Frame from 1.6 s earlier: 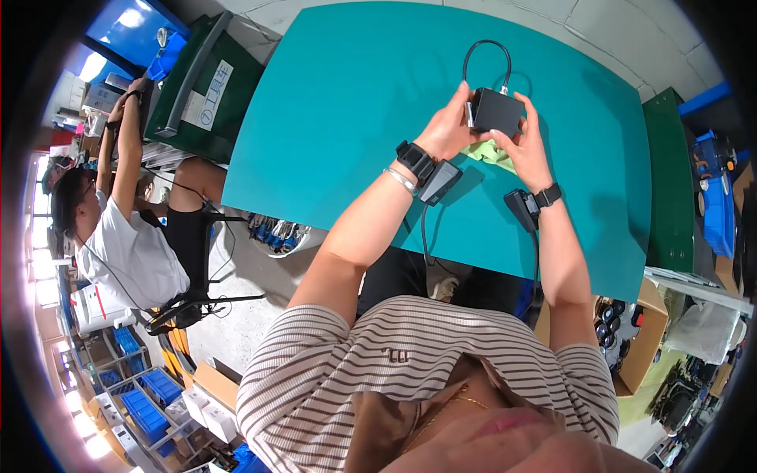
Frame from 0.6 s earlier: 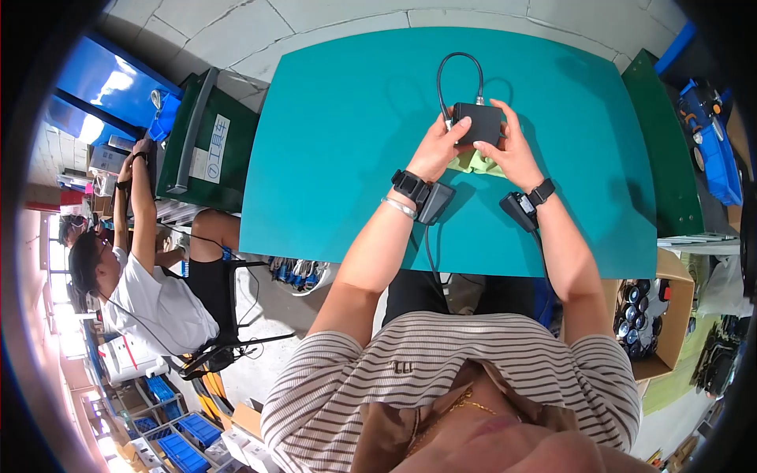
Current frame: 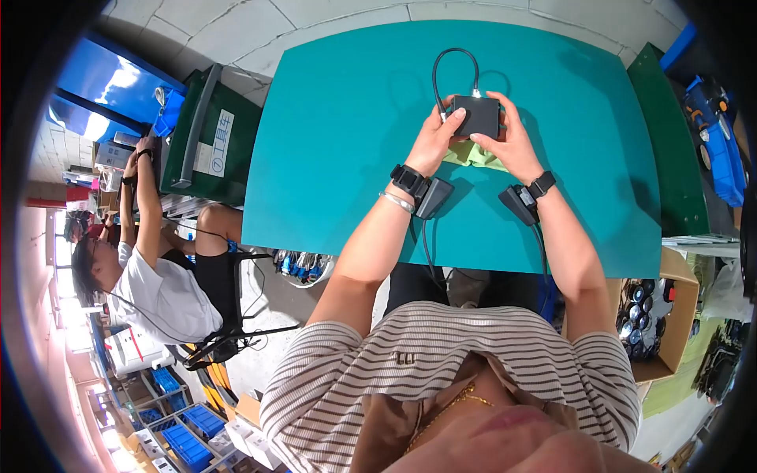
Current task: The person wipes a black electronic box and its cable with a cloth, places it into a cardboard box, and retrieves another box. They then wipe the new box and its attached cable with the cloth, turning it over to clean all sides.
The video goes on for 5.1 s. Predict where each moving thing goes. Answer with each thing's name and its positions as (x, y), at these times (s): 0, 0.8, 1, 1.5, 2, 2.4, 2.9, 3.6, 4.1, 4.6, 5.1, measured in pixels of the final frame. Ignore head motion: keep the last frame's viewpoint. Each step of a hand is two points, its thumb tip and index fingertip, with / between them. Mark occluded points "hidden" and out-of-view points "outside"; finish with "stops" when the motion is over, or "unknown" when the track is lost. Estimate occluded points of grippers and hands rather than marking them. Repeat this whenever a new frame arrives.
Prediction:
black electronic box with attached cable: (475, 117) (490, 143) (491, 145) (488, 134) (470, 146) (469, 270) (505, 284) (512, 341) (505, 356) (506, 355) (504, 344)
left hand: (458, 110)/(458, 97) (477, 122)/(483, 120) (481, 128)/(486, 121) (472, 120)/(475, 115) (450, 139)/(449, 131) (445, 267)/(452, 247) (463, 271)/(460, 232) (479, 351)/(489, 331) (491, 348)/(492, 334) (492, 352)/(493, 334) (493, 352)/(490, 326)
right hand: (474, 135)/(490, 93) (508, 108)/(494, 112) (505, 108)/(494, 113) (529, 98)/(489, 103) (528, 118)/(500, 120) (479, 298)/(502, 239) (506, 315)/(525, 266) (538, 346)/(523, 306) (527, 389)/(543, 326) (499, 374)/(520, 356) (515, 359)/(539, 358)

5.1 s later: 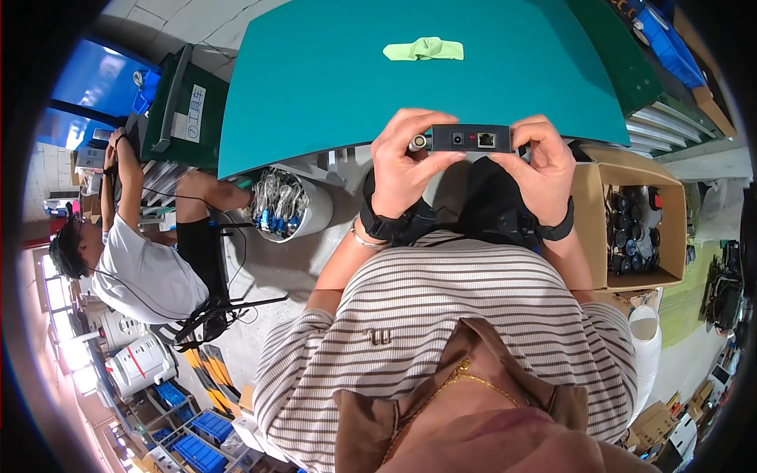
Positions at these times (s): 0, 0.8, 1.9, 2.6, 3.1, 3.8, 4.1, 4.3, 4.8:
black electronic box with attached cable: (470, 138) (474, 140) (503, 115) (509, 144) (520, 153) (442, 113) (444, 73) (442, 52) (433, 34)
left hand: (463, 156)/(449, 120) (463, 153)/(452, 122) (383, 142)/(388, 147) (428, 164)/(428, 154) (400, 161)/(413, 155) (416, 105)/(414, 93) (425, 69)/(414, 54) (415, 45)/(415, 36) (406, 28)/(399, 22)
right hand: (489, 157)/(513, 144) (490, 135)/(513, 115) (529, 113)/(510, 106) (499, 160)/(497, 138) (512, 167)/(509, 135) (449, 121)/(440, 73) (464, 54)/(441, 64) (452, 38)/(440, 46) (446, 18)/(431, 30)

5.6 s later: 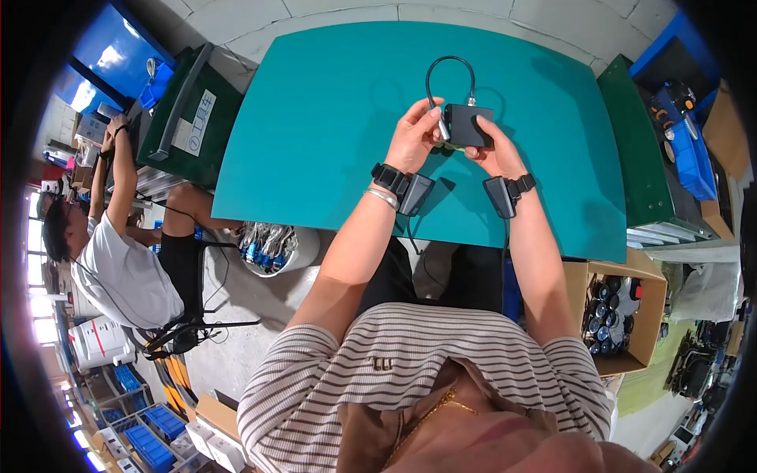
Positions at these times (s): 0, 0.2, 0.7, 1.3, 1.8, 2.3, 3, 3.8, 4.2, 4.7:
black electronic box with attached cable: (470, 127) (465, 128) (462, 127) (464, 123) (455, 120) (459, 122) (463, 125) stops
left hand: (435, 109)/(440, 102) (437, 112)/(435, 111) (442, 113)/(434, 113) (451, 119)/(447, 99) (437, 110)/(435, 95) (439, 110)/(438, 96) (404, 94)/(424, 96) (433, 108)/(434, 109) stops
right hand: (486, 113)/(468, 120) (472, 120)/(465, 123) (453, 137)/(460, 122) (458, 132)/(463, 120) (483, 115)/(458, 116) (489, 112)/(460, 116) (490, 114)/(464, 120) (499, 108)/(467, 107) stops

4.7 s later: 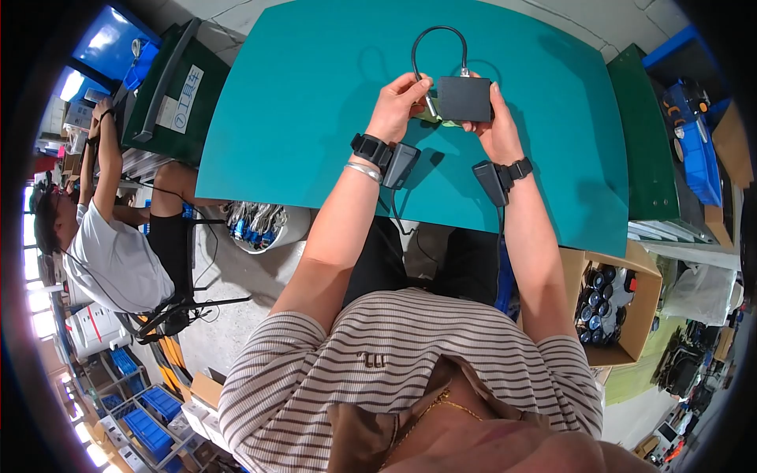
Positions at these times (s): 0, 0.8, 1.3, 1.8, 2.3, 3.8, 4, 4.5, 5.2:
black electronic box with attached cable: (465, 99) (462, 99) (463, 100) (459, 99) (460, 100) (485, 92) (487, 93) (480, 95) (464, 92)
left hand: (428, 80)/(429, 83) (428, 81)/(431, 84) (428, 81)/(432, 85) (429, 81)/(432, 87) (429, 82)/(432, 87) (428, 83)/(433, 92) (427, 79)/(432, 91) (425, 79)/(435, 71) (423, 77)/(429, 67)
right hand: (497, 84)/(465, 77) (496, 84)/(464, 79) (495, 84)/(465, 80) (493, 85)/(463, 82) (492, 86)/(463, 82) (508, 87)/(487, 91) (509, 87)/(490, 92) (507, 84)/(481, 84) (480, 92)/(475, 74)

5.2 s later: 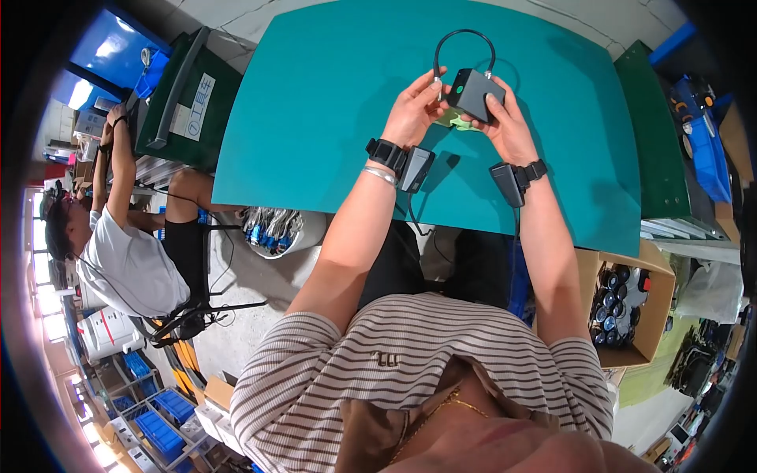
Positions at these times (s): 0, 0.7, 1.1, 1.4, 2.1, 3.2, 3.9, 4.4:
black electronic box with attached cable: (477, 96) (468, 96) (479, 115) (481, 116) (494, 135) (489, 126) (474, 126) (511, 118)
left hand: (436, 82)/(442, 72) (456, 94)/(442, 65) (467, 108)/(460, 79) (471, 110)/(464, 81) (429, 78)/(443, 74) (442, 82)/(448, 100) (441, 84)/(450, 103) (443, 84)/(461, 87)
right hand: (492, 96)/(486, 78) (483, 102)/(485, 78) (503, 92)/(487, 93) (506, 91)/(489, 96) (512, 89)/(498, 109) (514, 88)/(496, 98) (497, 93)/(478, 97) (515, 91)/(503, 95)

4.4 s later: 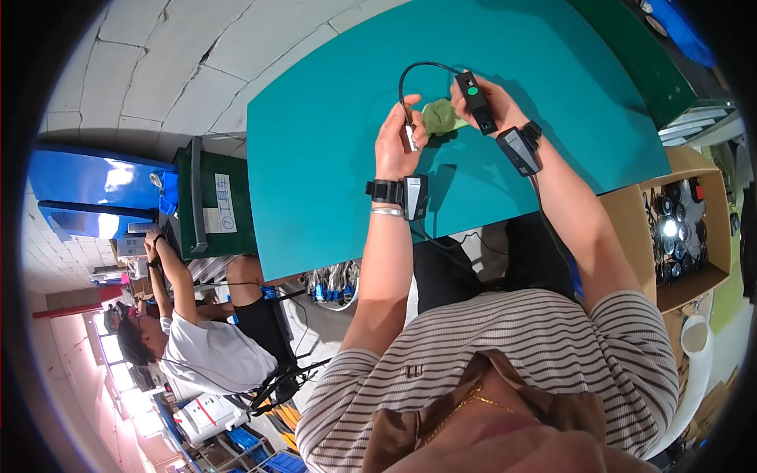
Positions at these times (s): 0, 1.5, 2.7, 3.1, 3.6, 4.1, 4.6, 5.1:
black electronic box with attached cable: (475, 102) (457, 120) (454, 112) (463, 120) stops
left hand: (397, 106)/(415, 100) (443, 129)/(433, 99) (432, 115)/(429, 98) (372, 107)/(396, 94) (395, 110)/(406, 97) (398, 111)/(406, 101) (410, 117)/(418, 108) (410, 115)/(416, 106)
right hand: (468, 74)/(458, 84) (464, 65)/(443, 74) (455, 84)/(428, 91) (460, 89)/(439, 97) (456, 94)/(434, 96) (456, 97)/(433, 90) (459, 98)/(439, 94) (458, 98)/(438, 96)

